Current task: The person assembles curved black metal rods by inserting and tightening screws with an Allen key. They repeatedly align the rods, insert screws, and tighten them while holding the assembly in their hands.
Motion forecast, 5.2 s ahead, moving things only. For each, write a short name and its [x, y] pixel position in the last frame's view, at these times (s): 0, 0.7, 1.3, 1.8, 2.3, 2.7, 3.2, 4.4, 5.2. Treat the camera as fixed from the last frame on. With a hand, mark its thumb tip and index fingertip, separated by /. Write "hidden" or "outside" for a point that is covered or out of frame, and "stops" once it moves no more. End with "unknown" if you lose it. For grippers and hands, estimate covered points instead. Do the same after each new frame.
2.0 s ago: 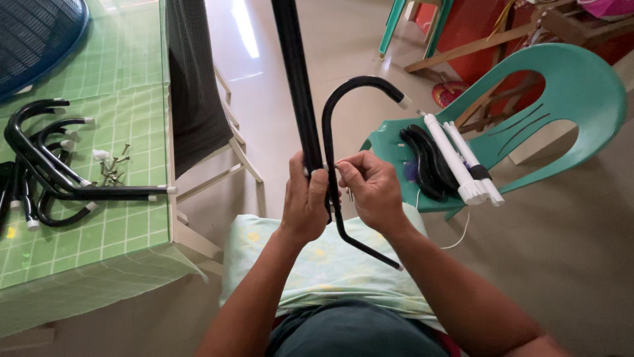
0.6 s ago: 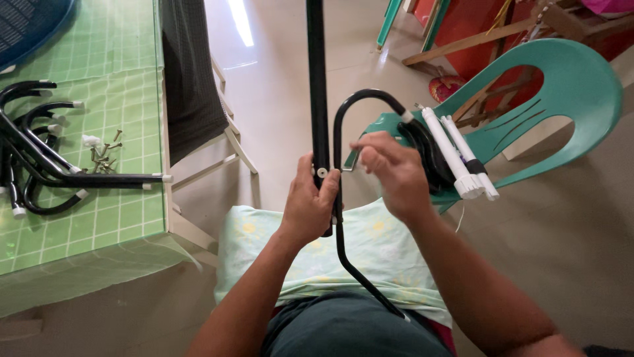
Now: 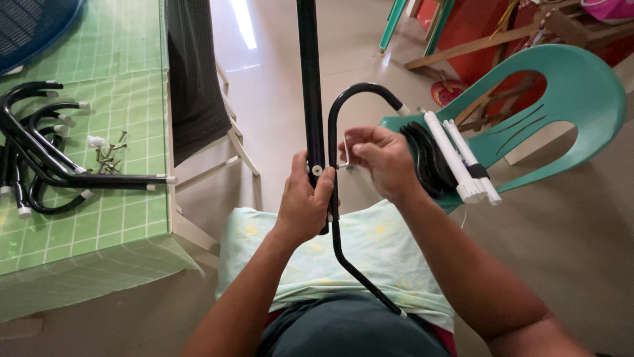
straight black metal pole: [311, 97] [309, 96] [290, 91] [283, 95] [280, 95] [276, 96] [240, 104] [148, 135] [30, 171]
curved black hook rod: [333, 166] [327, 164] [315, 157] [310, 157] [308, 156] [304, 157] [270, 166] [198, 189] [110, 213]
silver Allen key: [347, 154] [340, 158] [334, 165] [329, 144] [329, 164] [327, 147] [289, 164] [237, 173] [176, 148]
small metal screw: [338, 167] [332, 165] [322, 158] [317, 159] [316, 158] [311, 158] [278, 165] [222, 177] hidden
left hand: [332, 169]/[323, 157] [327, 167]/[321, 154] [314, 162]/[305, 150] [310, 162]/[302, 149] [308, 160]/[300, 150] [302, 161]/[296, 151] [268, 175]/[255, 151] [206, 199]/[184, 175] [127, 226]/[99, 207]
right hand: [356, 146]/[349, 133] [342, 154]/[336, 148] [334, 180]/[336, 172] [337, 131]/[335, 118] [323, 174]/[329, 165] [324, 144]/[327, 146] [288, 151]/[289, 177] [228, 180]/[228, 174] [162, 156]/[153, 140]

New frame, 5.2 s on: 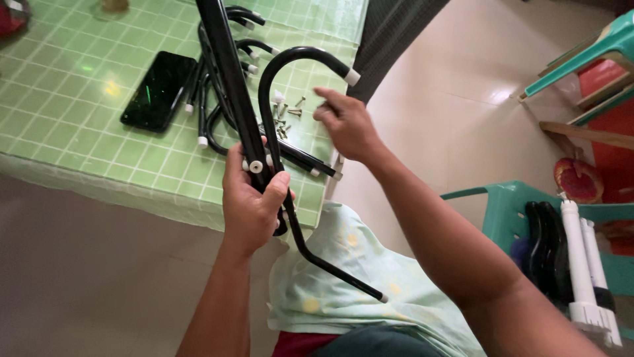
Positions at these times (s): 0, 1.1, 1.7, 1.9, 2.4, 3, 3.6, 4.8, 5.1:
straight black metal pole: [234, 87] [532, 79] [565, 96] [563, 87] [573, 93] [539, 69] [527, 75] [501, 69] [514, 74]
curved black hook rod: [274, 154] [521, 154] [546, 164] [549, 153] [553, 161] [531, 139] [518, 143] [496, 137] [507, 141]
silver Allen key: [332, 110] [503, 233] [503, 231] [524, 215] [541, 223] [511, 214] [515, 214] [490, 201] [481, 187]
small metal screw: hidden [493, 209] [498, 207] [515, 205] [528, 223] [501, 200] [502, 203] [479, 199] [469, 198]
left hand: [284, 173]/[267, 144] [524, 168]/[515, 128] [547, 174]/[534, 138] [557, 161]/[541, 128] [564, 168]/[549, 148] [540, 150]/[522, 126] [527, 151]/[508, 124] [504, 149]/[485, 125] [517, 150]/[500, 119]
right hand: [318, 112]/[314, 93] [506, 215]/[496, 220] [505, 211]/[491, 214] [527, 224]/[506, 205] [543, 204]/[553, 202] [504, 227]/[511, 216] [532, 226]/[513, 224] [498, 219]/[482, 215] [492, 190]/[467, 194]

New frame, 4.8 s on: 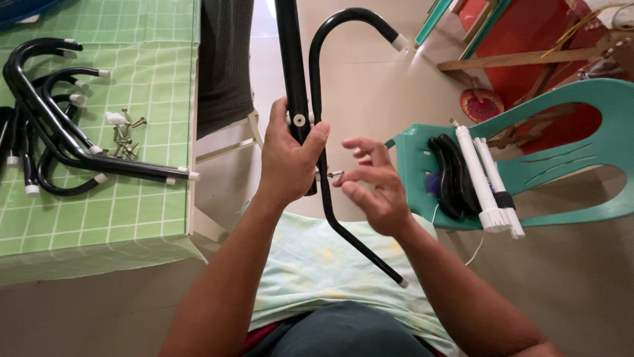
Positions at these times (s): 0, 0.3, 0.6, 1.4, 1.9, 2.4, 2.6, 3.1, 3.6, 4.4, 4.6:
straight black metal pole: [292, 58] [300, 59] [289, 61] [255, 66] [220, 66] [183, 69] [159, 75] [87, 90] [25, 103] [27, 112] [64, 113]
curved black hook rod: [317, 117] [323, 118] [314, 119] [281, 124] [250, 121] [214, 120] [192, 127] [129, 142] [85, 155] [116, 127] [113, 122]
silver Allen key: [339, 174] [338, 163] [344, 189] [313, 172] [300, 174] [271, 167] [254, 171] [217, 180] hidden hidden hidden
small metal screw: [330, 175] [332, 176] [328, 177] [297, 179] [276, 179] [251, 179] [233, 183] [193, 179] [167, 141] hidden hidden
left hand: [323, 125]/[308, 109] [331, 124]/[312, 101] [323, 124]/[304, 106] [289, 133]/[269, 112] [261, 128]/[240, 108] [230, 127]/[206, 109] [209, 134]/[184, 115] [148, 148]/[132, 136] [105, 156]/[86, 145] [86, 186]/[79, 181] [110, 189]/[102, 192]
right hand: [348, 187]/[339, 188] [348, 163]/[330, 172] [344, 180]/[343, 179] [299, 169]/[299, 189] [283, 172]/[284, 192] [253, 169]/[258, 189] [239, 182]/[244, 182] [197, 177]/[196, 170] [166, 154]/[175, 139] [162, 189]/[177, 191] [138, 159]/[162, 160]

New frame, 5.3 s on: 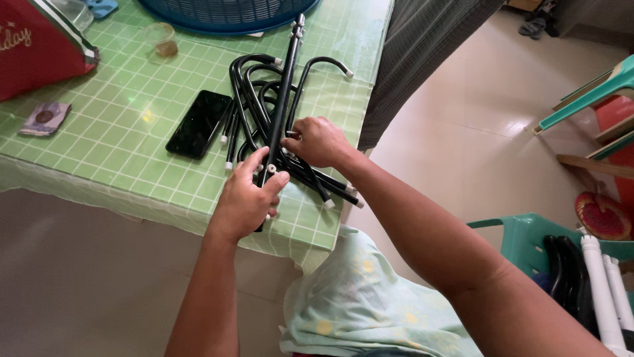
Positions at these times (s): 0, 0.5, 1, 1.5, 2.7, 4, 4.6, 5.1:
straight black metal pole: [279, 117] [275, 116] [276, 112] [275, 110] [281, 78] [532, 130] [494, 124] [468, 123]
curved black hook rod: [291, 119] [303, 116] [303, 116] [303, 116] [330, 65] [494, 204] [483, 198] [474, 204]
silver Allen key: hidden hidden [376, 121] hidden hidden [501, 337] [491, 329] hidden
left hand: [284, 178]/[268, 154] [262, 159]/[239, 144] [239, 150]/[226, 134] [268, 162]/[246, 126] [308, 167]/[302, 130] [525, 253]/[506, 228] [504, 232]/[495, 218] [480, 223]/[469, 217]
right hand: [283, 143]/[299, 142] [329, 111]/[325, 125] [384, 106]/[363, 114] [341, 125]/[334, 127] [355, 152]/[363, 152] [487, 321]/[499, 319] [478, 314]/[487, 312] [457, 311]/[466, 294]

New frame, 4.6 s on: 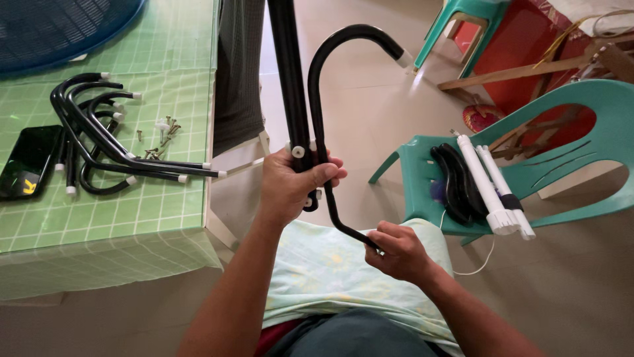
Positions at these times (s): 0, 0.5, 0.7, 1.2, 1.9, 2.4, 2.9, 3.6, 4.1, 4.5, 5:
straight black metal pole: [290, 79] [274, 85] [296, 101] [302, 116] [228, 123] [53, 135] [79, 129] [110, 121] [153, 108] [187, 102] [196, 99]
curved black hook rod: [320, 145] [305, 151] [312, 169] [312, 185] [261, 190] [135, 188] [146, 183] [172, 180] [201, 174] [227, 175] [244, 174]
silver Allen key: [378, 252] hidden hidden hidden [291, 157] hidden hidden hidden hidden [263, 167] [286, 166]
small metal screw: hidden hidden hidden hidden hidden hidden [187, 138] [189, 176] [209, 173] [238, 173] [253, 172]
left hand: [333, 164]/[328, 157] [318, 164]/[311, 163] [319, 189]/[315, 184] [321, 206]/[314, 204] [277, 208]/[278, 211] [165, 202]/[177, 209] [177, 200]/[182, 203] [199, 194]/[202, 195] [226, 189]/[226, 188] [249, 190]/[250, 192] [265, 190]/[268, 185]
right hand: [368, 245]/[370, 239] [349, 249]/[348, 231] [349, 184]/[342, 166] [309, 167]/[325, 172] [275, 167]/[283, 173] [203, 115]/[197, 117] [188, 142]/[193, 132] [197, 173]/[201, 165] [212, 172]/[220, 167] [237, 166]/[248, 175] [253, 172]/[262, 173]

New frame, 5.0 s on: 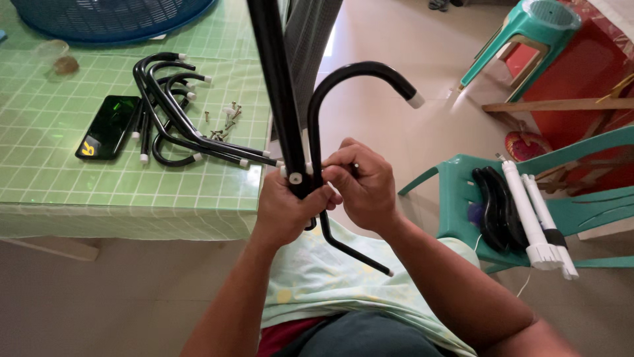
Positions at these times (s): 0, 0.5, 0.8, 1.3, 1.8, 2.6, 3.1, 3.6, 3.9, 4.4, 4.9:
straight black metal pole: [280, 91] [292, 94] [292, 95] [291, 97] [284, 99] [325, 96] [357, 91] [386, 94] [392, 96] [391, 100] [396, 104]
curved black hook rod: [316, 169] [327, 171] [328, 169] [324, 169] [322, 171] [350, 172] [377, 163] [400, 168] [404, 170] [399, 171] [403, 177]
silver Allen key: [356, 167] hidden hidden hidden hidden hidden [437, 173] [448, 168] [442, 174] [437, 177] [426, 163]
small metal screw: [323, 168] [337, 170] [339, 168] [332, 169] [329, 171] [359, 173] [385, 164] [408, 169] [418, 171] [414, 172] [408, 178]
left hand: [329, 187]/[331, 183] [338, 190]/[336, 189] [340, 188]/[343, 187] [336, 191]/[337, 192] [339, 192]/[335, 194] [363, 191]/[358, 196] [390, 184]/[381, 188] [411, 190]/[399, 195] [415, 192]/[403, 199] [409, 193]/[396, 198] [412, 199]/[399, 201]
right hand: [325, 167]/[329, 170] [353, 161]/[339, 168] [339, 171]/[347, 159] [334, 159]/[344, 183] [335, 161]/[340, 186] [380, 173]/[364, 172] [419, 166]/[416, 161] [441, 170]/[446, 163] [434, 173]/[443, 169] [425, 175]/[436, 172] [441, 155]/[426, 137]

